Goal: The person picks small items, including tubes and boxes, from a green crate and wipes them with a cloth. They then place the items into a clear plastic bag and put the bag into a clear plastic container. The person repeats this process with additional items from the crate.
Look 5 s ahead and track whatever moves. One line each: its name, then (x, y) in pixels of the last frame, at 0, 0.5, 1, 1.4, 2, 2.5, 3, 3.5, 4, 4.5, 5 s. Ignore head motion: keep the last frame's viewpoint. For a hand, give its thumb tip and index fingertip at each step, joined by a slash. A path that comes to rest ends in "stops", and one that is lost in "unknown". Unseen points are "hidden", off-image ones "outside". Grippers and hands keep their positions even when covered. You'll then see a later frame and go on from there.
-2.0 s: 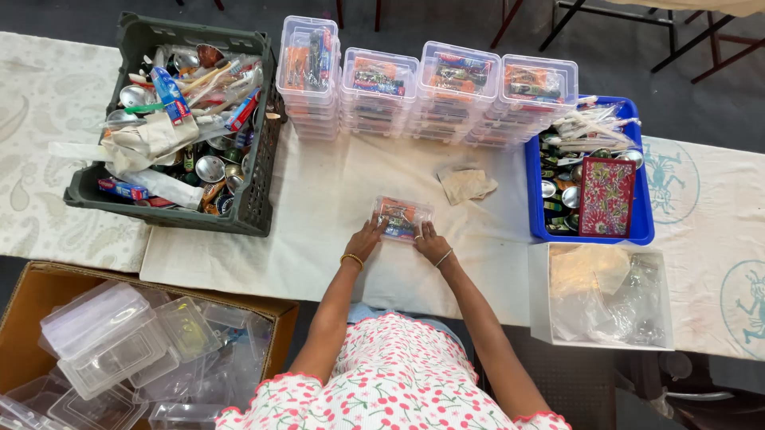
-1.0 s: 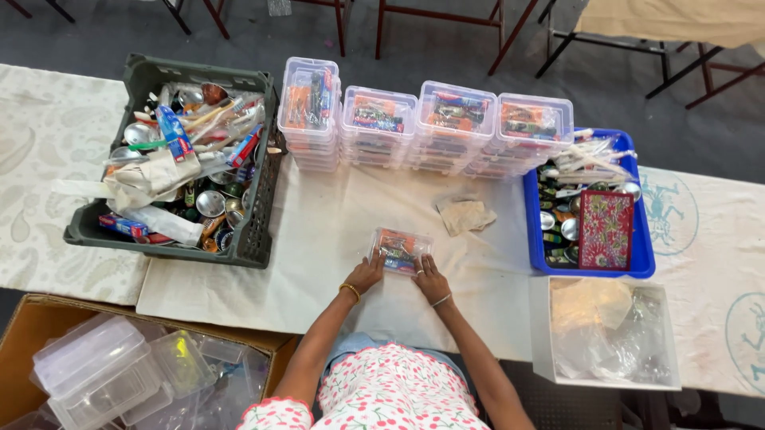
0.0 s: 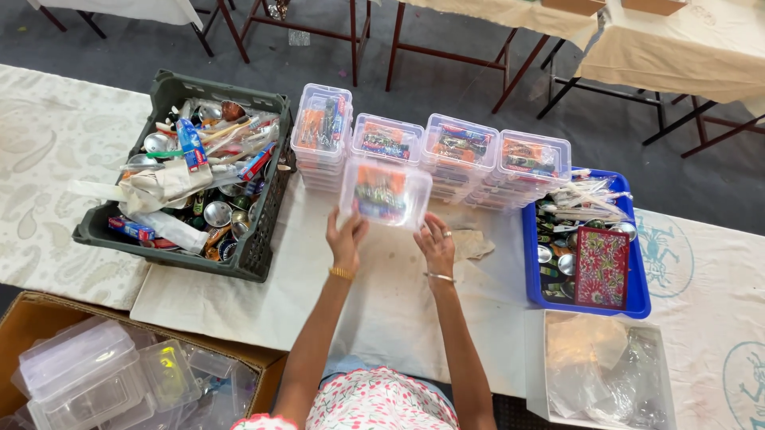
filled clear plastic container: (385, 195) (387, 126) (385, 127) (389, 132) stops
small dark green bottle: hidden hidden hidden hidden hidden (329, 253) (414, 285) (410, 287) (380, 267) (418, 292) (419, 295)
orange sachet: hidden hidden hidden hidden hidden hidden hidden hidden (371, 282) (414, 295) (414, 300)
left hand: (356, 217)/(341, 207) (368, 132)/(351, 130) (373, 143)/(349, 140) (298, 187)/(288, 174) (243, 192)/(225, 188) (377, 243)/(359, 241) (220, 207)/(217, 208) (223, 209)/(220, 207) (377, 271)/(380, 261) (213, 203)/(209, 202) (225, 206)/(222, 209)
right hand: (425, 230)/(431, 217) (429, 258)/(426, 255) (425, 269)/(421, 268) (426, 292)/(423, 290) (427, 289)/(425, 288) (359, 273)/(369, 246) (412, 292)/(420, 297) (409, 292)/(415, 300) (392, 269)/(382, 272) (408, 299)/(413, 305) (409, 302)/(414, 308)

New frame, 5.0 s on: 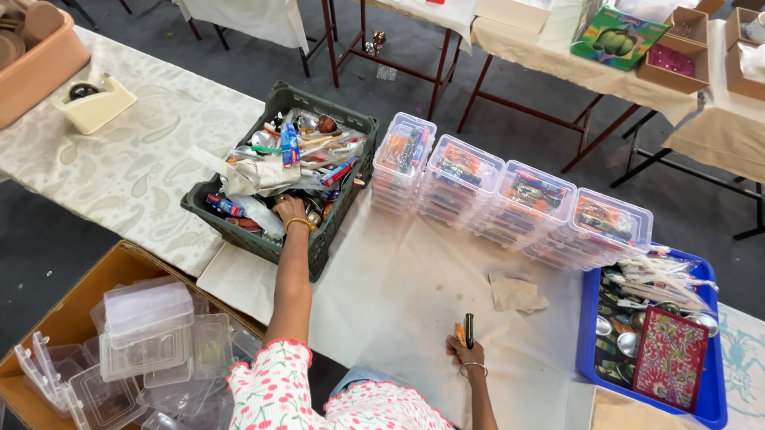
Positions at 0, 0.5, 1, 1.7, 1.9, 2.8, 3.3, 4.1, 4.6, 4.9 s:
beige wiping cloth: (516, 294) (516, 294) (516, 294) (501, 295) (473, 290) (510, 284) (509, 289) (473, 308) (493, 306) (481, 299)
small dark green bottle: (469, 330) (476, 335) (484, 320) stops
orange sachet: (459, 334) (467, 339) (512, 337) stops
red and blue toothpaste box: hidden hidden (286, 167) (432, 295) (471, 276) (480, 311) (461, 288) (461, 283) (452, 283) (488, 295)
left hand: (294, 204)/(290, 207) (293, 211)/(291, 214) (297, 163)/(291, 153) (432, 284)/(439, 296) (462, 285)/(468, 279) (476, 311)/(482, 304) (448, 281)/(443, 275) (461, 281)/(459, 266) (458, 290)/(458, 287) (463, 323)/(466, 293)
right hand: (448, 337)/(452, 344) (449, 341)/(453, 349) (467, 302)/(489, 302) (498, 291)/(500, 296) (465, 293)/(466, 290) (505, 282)/(503, 279) (493, 288)/(496, 284) (461, 304)/(460, 300) (487, 299)/(495, 295) (475, 292)/(469, 289)

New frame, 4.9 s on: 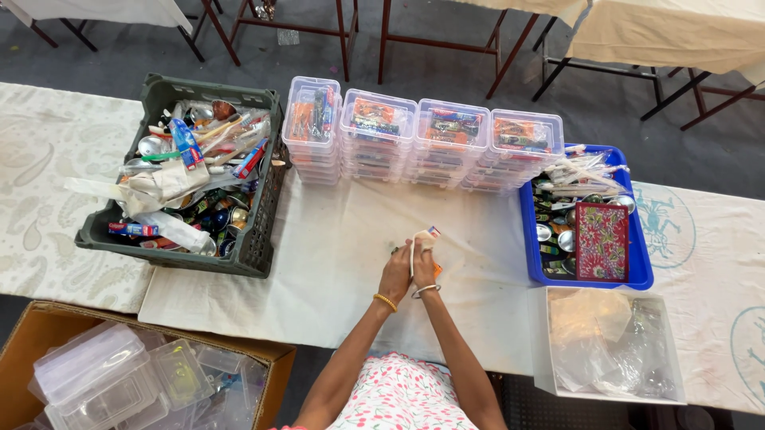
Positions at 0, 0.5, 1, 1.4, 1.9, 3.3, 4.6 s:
beige wiping cloth: (423, 242) (437, 228) (421, 237) (423, 231) (414, 239) (430, 257) (452, 222)
small dark green bottle: (396, 250) (396, 250) (396, 250) (396, 250) (396, 250) (396, 250) (426, 232)
red and blue toothpaste box: (428, 236) (422, 255) (422, 237) (423, 221) (391, 237) (356, 237) (353, 240)
left hand: (412, 269)/(408, 240) (417, 257)/(422, 259) (411, 249)/(412, 248) (424, 257)/(422, 265) (391, 228)/(388, 220) (351, 245)/(346, 241) (419, 249)/(419, 248)
right hand: (417, 238)/(413, 237) (434, 220)/(427, 232) (417, 228)/(409, 237) (426, 224)/(411, 230) (408, 239)/(411, 256) (430, 244)/(447, 242) (461, 227)/(455, 219)

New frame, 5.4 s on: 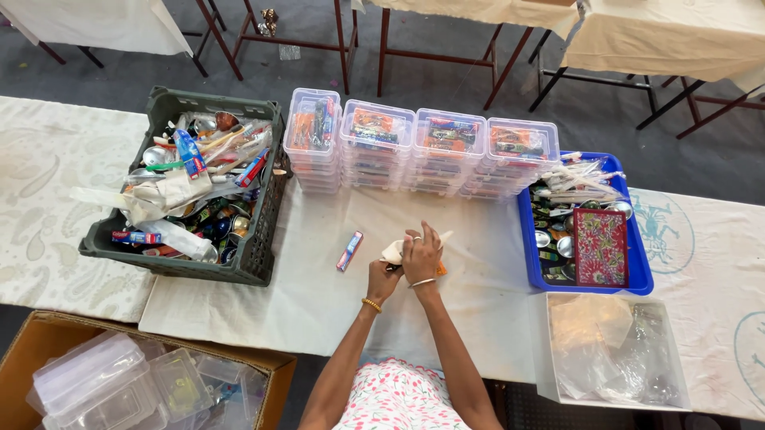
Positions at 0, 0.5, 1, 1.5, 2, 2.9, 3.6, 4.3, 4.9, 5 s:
beige wiping cloth: (400, 250) (405, 246) (429, 231) (411, 235) (430, 240) (401, 240) (412, 266) (415, 265) (425, 243) (398, 245)
small dark green bottle: (392, 266) (389, 254) (393, 248) (396, 272) (402, 263) (391, 231) (373, 238) stops
orange sachet: (441, 269) (441, 269) (441, 269) (441, 269) (441, 269) (441, 269) (441, 269) (402, 276) (399, 246) (406, 237)
left hand: (405, 264)/(404, 258) (406, 260)/(391, 242) (388, 243)/(393, 236) (400, 256)/(409, 254) (411, 268)/(416, 265) (390, 255)/(386, 263) (371, 251)/(369, 260) (406, 271)/(406, 267) (403, 258)/(403, 253) (405, 258)/(406, 253)
right hand: (407, 237)/(409, 231) (417, 240)/(416, 247) (449, 233)/(438, 239) (418, 235)/(414, 233) (444, 233)/(432, 231) (401, 244)/(401, 253) (421, 280)/(421, 255) (405, 260)/(412, 260) (423, 256)/(424, 244) (410, 259)/(412, 245)

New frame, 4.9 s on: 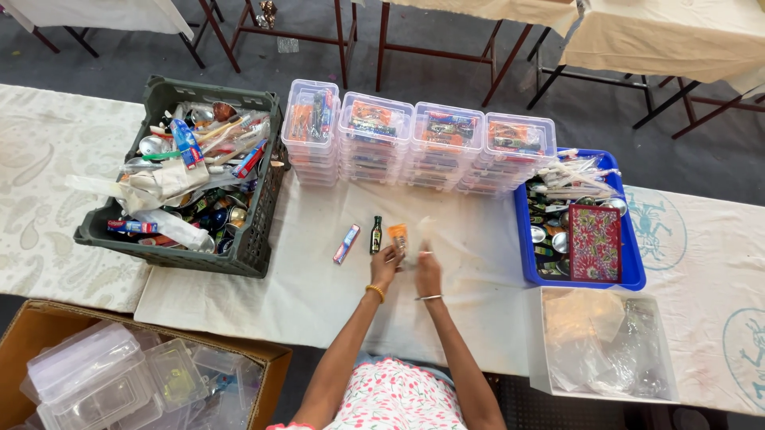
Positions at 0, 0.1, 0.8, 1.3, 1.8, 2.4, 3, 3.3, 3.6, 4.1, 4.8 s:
beige wiping cloth: (424, 236) (397, 239) (414, 224) (422, 232) (422, 223) (402, 235) (432, 249) (394, 238) (405, 234) (431, 247) (464, 225)
orange sachet: (398, 239) (405, 231) (407, 236) (408, 239) (417, 233) (409, 230) (402, 252) (405, 247) (408, 243) (409, 245) (386, 271)
left hand: (401, 251)/(401, 246) (404, 251)/(405, 247) (407, 257)/(414, 249) (399, 246)/(398, 239) (401, 256)/(405, 247) (396, 250)/(388, 256) (392, 250)/(388, 245) (393, 249)/(393, 246) (404, 247)/(404, 241) (400, 243)/(398, 239) (369, 261)/(367, 259)
right hand: (422, 249)/(423, 238) (409, 252)/(411, 238) (416, 235)/(420, 218) (435, 237)/(414, 230) (418, 233)/(419, 230) (410, 235)/(407, 232) (422, 242)/(429, 243) (396, 250)/(401, 229) (413, 237)/(414, 233) (442, 230)/(434, 253) (564, 276)/(575, 280)

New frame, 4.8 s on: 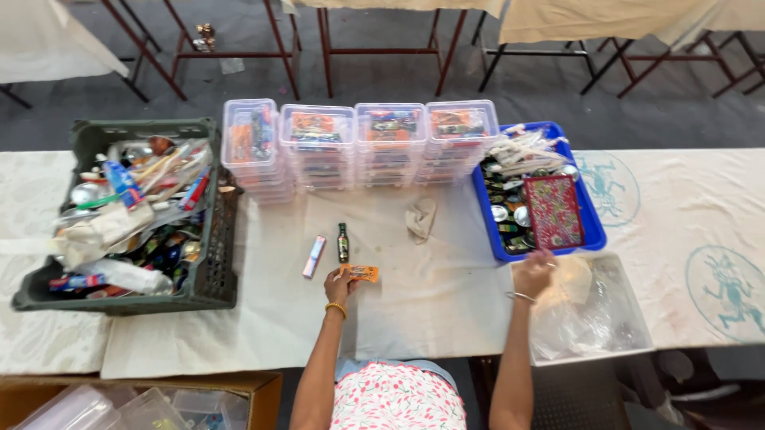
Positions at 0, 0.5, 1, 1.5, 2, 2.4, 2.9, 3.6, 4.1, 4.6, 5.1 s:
orange sachet: (361, 274) (367, 267) (371, 266) (372, 266) (375, 263) (380, 262) (380, 262) (380, 262) (380, 262) (380, 262) hidden
clear plastic bag: hidden hidden (619, 273) (605, 271) (571, 271) (461, 252) (396, 235) (390, 223) (383, 224) (386, 240) (380, 243)
left hand: (346, 266)/(344, 265) (369, 276)/(350, 259) (373, 277)/(363, 266) (374, 276)/(357, 262) (367, 274)/(355, 261) (397, 244)/(415, 238) (384, 251)/(385, 245) (352, 242)/(365, 242) (356, 233)/(343, 236) (374, 238)/(371, 241) (379, 235)/(372, 245)
right hand: (533, 249)/(544, 251) (582, 306)/(595, 311) (633, 262)/(640, 264) (610, 273)/(617, 284) (571, 274)/(577, 276) (471, 234)/(465, 226) (419, 234)/(416, 227) (421, 230)/(416, 227) (397, 234)/(412, 241) (404, 234)/(411, 238) (388, 249)/(386, 242)

